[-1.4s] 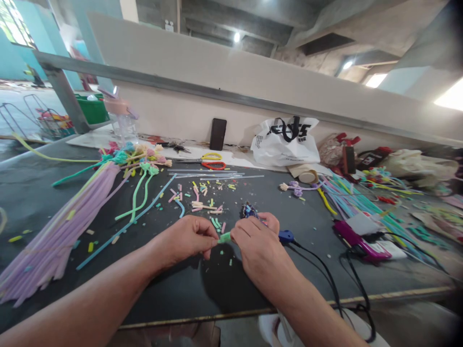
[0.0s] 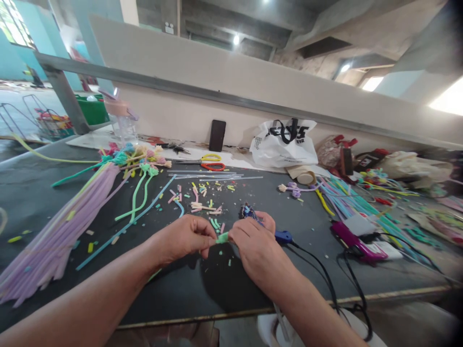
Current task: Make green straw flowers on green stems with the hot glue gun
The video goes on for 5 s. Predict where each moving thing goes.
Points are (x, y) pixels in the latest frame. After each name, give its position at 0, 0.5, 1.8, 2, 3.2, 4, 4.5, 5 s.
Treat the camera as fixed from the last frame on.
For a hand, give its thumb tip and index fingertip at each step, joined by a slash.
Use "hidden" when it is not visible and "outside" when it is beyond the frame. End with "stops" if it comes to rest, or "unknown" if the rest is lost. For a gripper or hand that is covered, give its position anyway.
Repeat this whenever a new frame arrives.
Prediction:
green straw flower on green stem: (221, 239) (219, 235) (221, 239) (220, 234) (212, 225) (211, 222) (207, 217) (203, 212)
blue hot glue gun: (256, 222) (256, 222) (256, 222) (256, 222) (256, 222) (265, 215) (258, 240) (250, 245)
left hand: (217, 244)/(217, 246) (217, 237)/(214, 241) (220, 241)/(218, 245) (218, 236)/(215, 240) (216, 227)/(219, 234) (211, 229)/(216, 235) (207, 224)/(211, 231) (206, 218)/(209, 222)
right hand: (241, 237)/(230, 244) (244, 228)/(237, 227) (232, 241)/(227, 237) (233, 238)/(230, 220) (197, 282)/(194, 294) (267, 228)/(261, 221) (260, 250)/(253, 241) (249, 252)/(243, 246)

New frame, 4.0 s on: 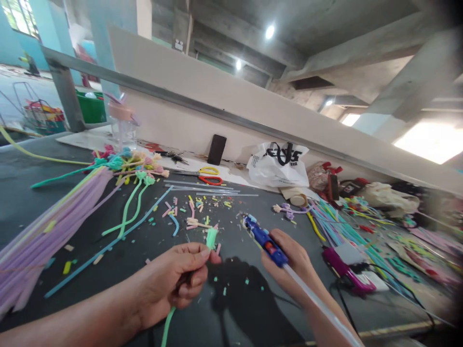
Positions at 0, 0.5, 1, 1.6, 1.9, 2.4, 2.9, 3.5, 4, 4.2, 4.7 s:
green straw flower on green stem: (210, 245) (206, 239) (203, 234) (209, 239) (209, 240) (209, 241) (209, 241) (208, 240) (192, 218) (183, 207) (202, 232)
blue hot glue gun: (265, 241) (262, 272) (253, 278) (253, 281) (257, 282) (256, 280) (255, 279) (262, 260) (254, 246) (259, 248) (259, 248)
left hand: (210, 253)/(215, 261) (206, 247)/(210, 256) (205, 241)/(207, 245) (206, 248)/(207, 256) (207, 249)/(207, 258) (207, 250)/(207, 259) (207, 250)/(207, 258) (206, 248)/(205, 255) (193, 223)/(193, 230) (187, 214)/(180, 223) (202, 239)/(196, 247)
right hand: (266, 254)/(260, 245) (260, 281)/(254, 271) (249, 283)/(244, 277) (249, 286)/(247, 285) (252, 285)/(260, 293) (251, 281)/(262, 290) (251, 281)/(262, 291) (257, 265)/(264, 271) (269, 250)/(260, 226) (229, 249)/(218, 246) (215, 256)/(205, 260)

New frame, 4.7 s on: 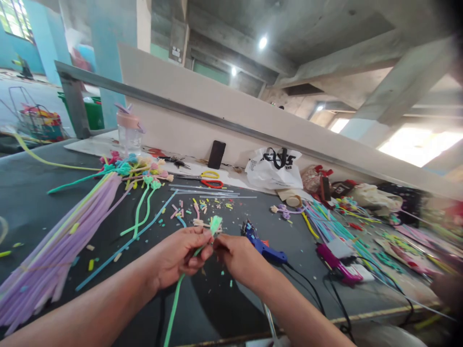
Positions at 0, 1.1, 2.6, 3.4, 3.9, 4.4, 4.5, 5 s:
green straw flower on green stem: (213, 230) (228, 265) (227, 275) (228, 268) (227, 270) (227, 271) (227, 271) (226, 275)
left hand: (213, 236)/(208, 243) (227, 266)/(222, 275) (223, 281)/(220, 288) (226, 271)/(219, 280) (226, 272)/(219, 281) stops
right hand: (222, 252)/(214, 256) (240, 262)/(245, 269) (242, 268)/(240, 279) (240, 267)/(235, 257) (237, 269)/(235, 267) (237, 269)/(235, 269) (237, 270)/(236, 270) (239, 273)/(236, 274)

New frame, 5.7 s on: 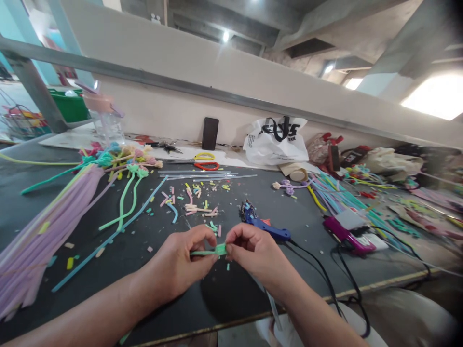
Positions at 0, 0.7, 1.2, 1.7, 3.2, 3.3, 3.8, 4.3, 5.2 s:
green straw flower on green stem: (217, 251) (224, 247) (212, 230) (215, 230) (238, 235) (238, 235) (241, 238) (241, 240) (237, 236)
left hand: (213, 257)/(213, 254) (220, 246)/(218, 256) (217, 240)/(208, 246) (219, 239)/(211, 248) (232, 227)/(226, 241) (232, 226)/(227, 241) (238, 233)/(228, 247) (239, 235)/(230, 249) (240, 239)/(232, 246)
right hand: (224, 250)/(229, 246) (237, 245)/(236, 246) (222, 254)/(219, 241) (207, 263)/(195, 277) (254, 238)/(249, 222) (253, 241)/(248, 225) (251, 239)/(247, 233) (251, 238)/(245, 237) (253, 239)/(244, 230)

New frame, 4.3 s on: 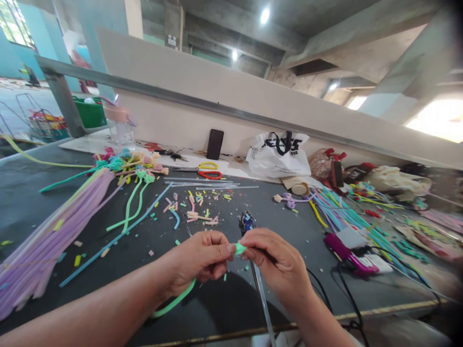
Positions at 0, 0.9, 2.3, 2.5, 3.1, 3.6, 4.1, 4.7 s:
green straw flower on green stem: (238, 250) (234, 246) (207, 206) (215, 214) (225, 226) (221, 222) (218, 218) (216, 214)
blue hot glue gun: (249, 226) (249, 226) (249, 226) (249, 226) (249, 226) (249, 226) (255, 237) (266, 240)
short green straw piece: hidden hidden hidden hidden (238, 235) (227, 252) (220, 265) (220, 265)
short green straw piece: hidden hidden (203, 254) (208, 261) (205, 275) stops
left hand: (236, 245)/(227, 258) (237, 248)/(229, 256) (209, 214)/(201, 217) (214, 221)/(207, 224) (224, 228)/(218, 233) (221, 225)/(215, 231) (217, 223)/(211, 228) (214, 217)/(209, 225)
right hand: (247, 248)/(241, 247) (249, 249)/(241, 240) (216, 256)/(207, 260) (222, 263)/(214, 264) (246, 239)/(238, 240) (239, 249)/(229, 249) (274, 251)/(259, 228) (262, 248)/(260, 243)

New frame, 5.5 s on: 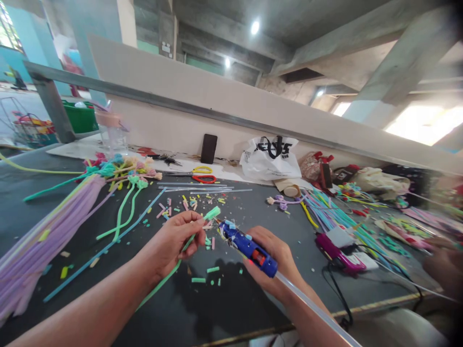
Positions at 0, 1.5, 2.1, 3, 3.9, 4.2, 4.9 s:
green straw flower on green stem: (209, 216) (208, 215) (204, 210) (218, 235) (221, 242) (220, 242) (219, 247)
blue hot glue gun: (249, 249) (246, 246) (241, 226) stops
short green straw piece: (213, 269) (213, 269) (213, 269) (232, 241) (229, 243) hidden hidden
left hand: (206, 221)/(202, 228) (204, 219)/(200, 226) (201, 218)/(197, 222) (217, 237)/(210, 243) (218, 243)/(213, 247) (217, 243)/(213, 248) (219, 249)/(214, 250)
right hand: (249, 258)/(247, 253) (246, 254)/(251, 257) (260, 239)/(253, 228) (246, 239)/(240, 249) (240, 245)/(232, 254) (240, 246)/(232, 255) (237, 248)/(232, 258)

